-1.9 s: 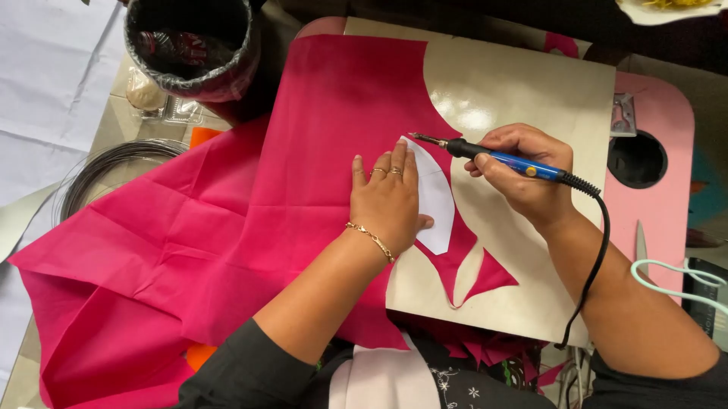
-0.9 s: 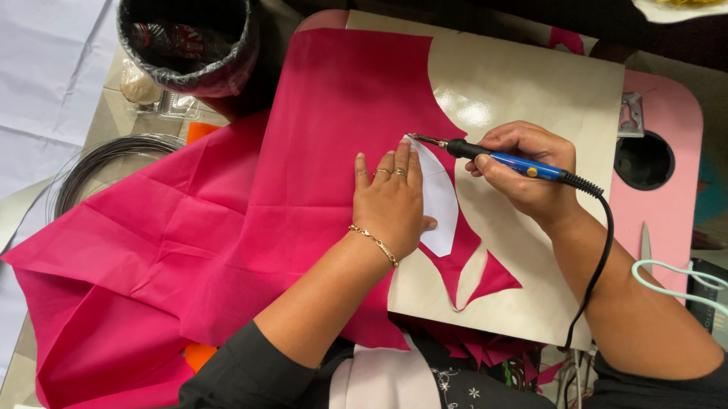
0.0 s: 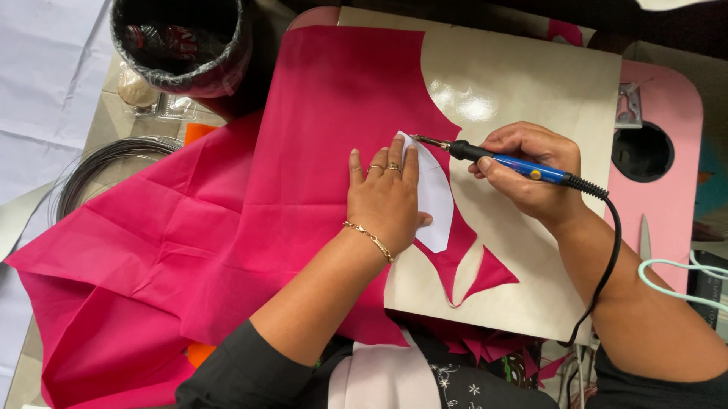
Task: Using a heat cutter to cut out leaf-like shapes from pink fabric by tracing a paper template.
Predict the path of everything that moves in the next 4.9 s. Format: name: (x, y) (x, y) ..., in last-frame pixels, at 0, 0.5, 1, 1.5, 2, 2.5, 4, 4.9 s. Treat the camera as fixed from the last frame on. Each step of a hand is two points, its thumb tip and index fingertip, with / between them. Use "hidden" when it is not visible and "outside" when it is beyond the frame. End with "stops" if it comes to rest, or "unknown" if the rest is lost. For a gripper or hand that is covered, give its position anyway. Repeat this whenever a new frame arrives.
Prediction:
blue and black heat cutter: (503, 161) (513, 174) (518, 184) (522, 194) (524, 209) (523, 220) (518, 243) (515, 254)
right hand: (478, 160)/(484, 153) (491, 172)/(497, 164) (495, 182)/(503, 172) (501, 190)/(509, 181) (502, 201)/(511, 194) (504, 212)/(513, 205) (499, 233)/(510, 228) (499, 244)/(507, 239)

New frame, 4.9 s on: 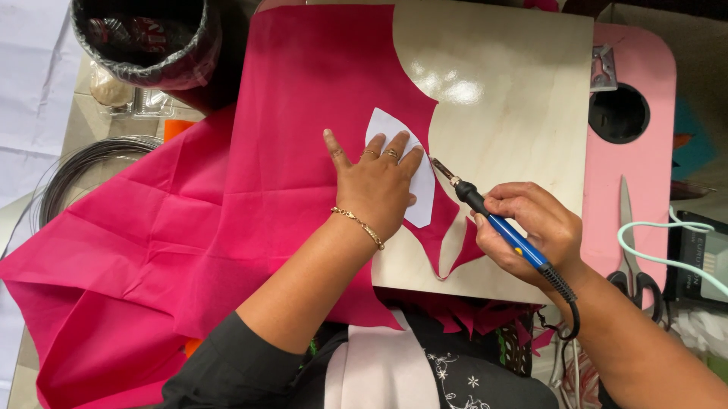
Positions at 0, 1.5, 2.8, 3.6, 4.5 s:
blue and black heat cutter: (494, 220) (489, 239) (479, 263) (469, 274) (461, 291)
left hand: (408, 197)/(418, 150) (417, 207)/(424, 162) (419, 210)/(424, 162) (419, 210)/(426, 169) (418, 209)/(425, 172)
right hand: (477, 212)/(485, 206) (474, 233)/(484, 227) (469, 256)/(477, 252) (458, 265)/(468, 266) (449, 278)/(461, 279)

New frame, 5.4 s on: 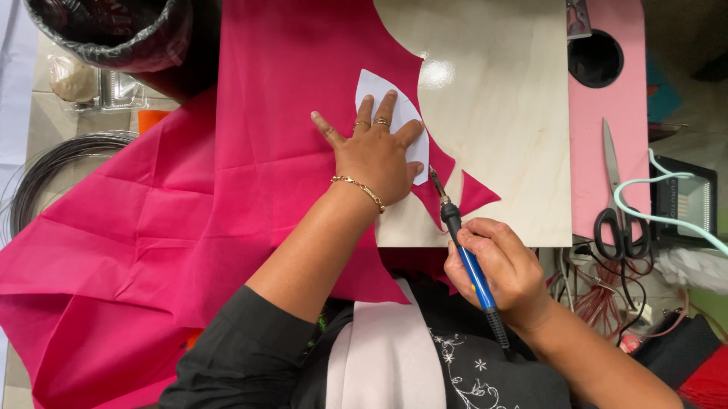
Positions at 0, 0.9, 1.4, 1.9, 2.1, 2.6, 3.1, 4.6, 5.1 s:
blue and black heat cutter: (463, 250) (460, 261) (459, 268) (463, 274) (506, 258) (534, 174) (519, 154) stops
right hand: (453, 242)/(461, 238) (451, 255)/(459, 252) (447, 260)/(458, 259) (455, 264)/(465, 262) (487, 250)/(499, 246) (535, 176)/(528, 168) (508, 159)/(498, 155) stops

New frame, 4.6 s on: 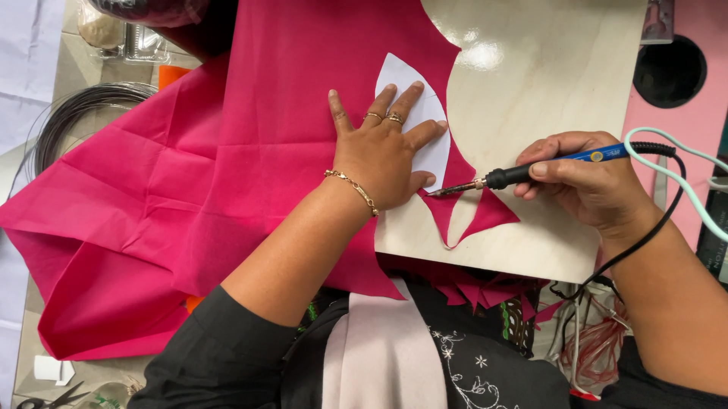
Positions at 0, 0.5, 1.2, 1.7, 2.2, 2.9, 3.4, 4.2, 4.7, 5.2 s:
blue and black heat cutter: (548, 167) (552, 165) (558, 163) (564, 162) (598, 185) (511, 156) (555, 139) (554, 191) (575, 158) (528, 144)
pink fabric scrap: (447, 197) (447, 197) (447, 197) (447, 197) (447, 197) (450, 191) (500, 172) (497, 164) stops
left hand: (433, 180)/(442, 127) (432, 178)/(442, 126) (432, 178)/(442, 125) (432, 179)/(442, 125) (432, 180)/(439, 125) (431, 177)/(430, 124) (429, 176)/(427, 123) (419, 166)/(426, 115) (421, 164)/(419, 109) (411, 149)/(415, 121)
right hand: (532, 172)/(523, 166) (538, 170)/(529, 164) (546, 166)/(535, 162) (554, 165)/(545, 159) (600, 191)/(597, 177) (450, 171)/(502, 142) (491, 151)/(555, 118) (531, 173)/(539, 177) (541, 130)/(573, 135) (514, 106)/(535, 126)

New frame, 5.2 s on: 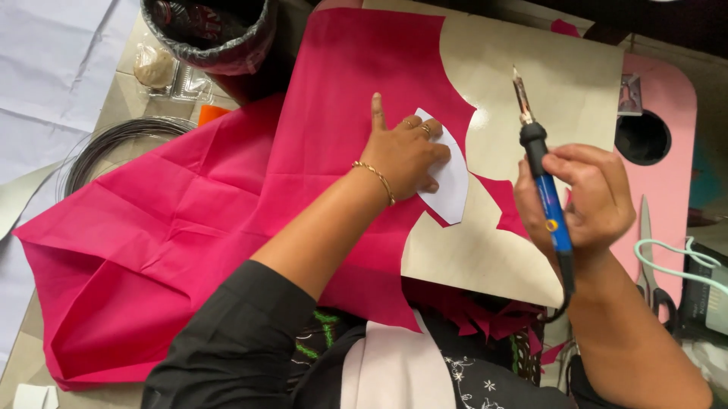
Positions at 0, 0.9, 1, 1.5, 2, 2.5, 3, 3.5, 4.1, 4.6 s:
blue and black heat cutter: (544, 182) (482, 258) (460, 250) (415, 213) (409, 206) (409, 204) (419, 191) (421, 192) (422, 197) (424, 201)
left hand: (433, 187)/(437, 164) (413, 151)/(433, 158) (411, 152)/(433, 157) (410, 121)/(426, 133) (414, 125)/(424, 136) (412, 123)/(424, 136) (418, 133)/(423, 144) (422, 133)/(425, 141) (420, 137)/(426, 143) (421, 140)/(424, 143)
right hand: (532, 152)/(549, 168) (462, 236)/(480, 241) (444, 229)/(460, 234) (413, 195)/(416, 198) (407, 189)/(411, 191) (408, 186)/(411, 190) (413, 179)/(423, 183) (413, 179)/(423, 187) (415, 185)/(422, 190) (413, 188)/(425, 194)

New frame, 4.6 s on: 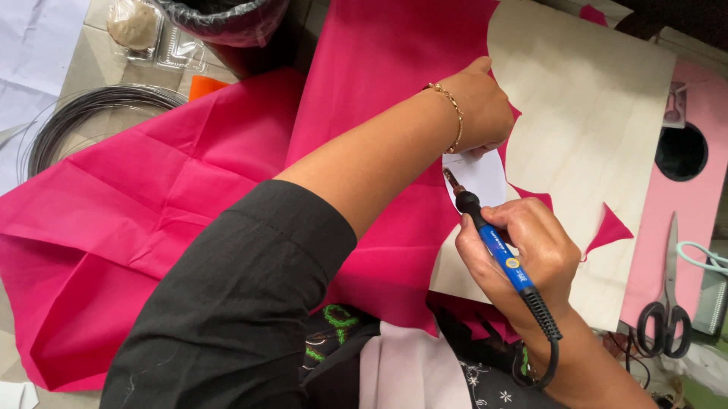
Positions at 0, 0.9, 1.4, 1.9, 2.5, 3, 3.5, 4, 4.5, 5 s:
blue and black heat cutter: (486, 231) (494, 242) (499, 247) (504, 254) (511, 263) (517, 268) (526, 272) (535, 274) (543, 276) (548, 278)
left hand: (457, 143)/(462, 148) (442, 153)/(464, 158) (440, 153)/(466, 157) (441, 167)/(468, 158) (442, 164)/(469, 158) (444, 168)/(468, 162) (443, 171)/(466, 159) (444, 173)/(458, 164) (448, 185)/(463, 164) (445, 183)/(462, 165)
right hand: (471, 214)/(488, 224) (476, 225)/(498, 236) (479, 228)/(503, 239) (485, 236)/(506, 245) (490, 243)/(510, 252) (496, 248)/(516, 260) (502, 254)/(523, 261) (509, 256)/(530, 265) (516, 259)/(538, 265) (520, 265)/(544, 268)

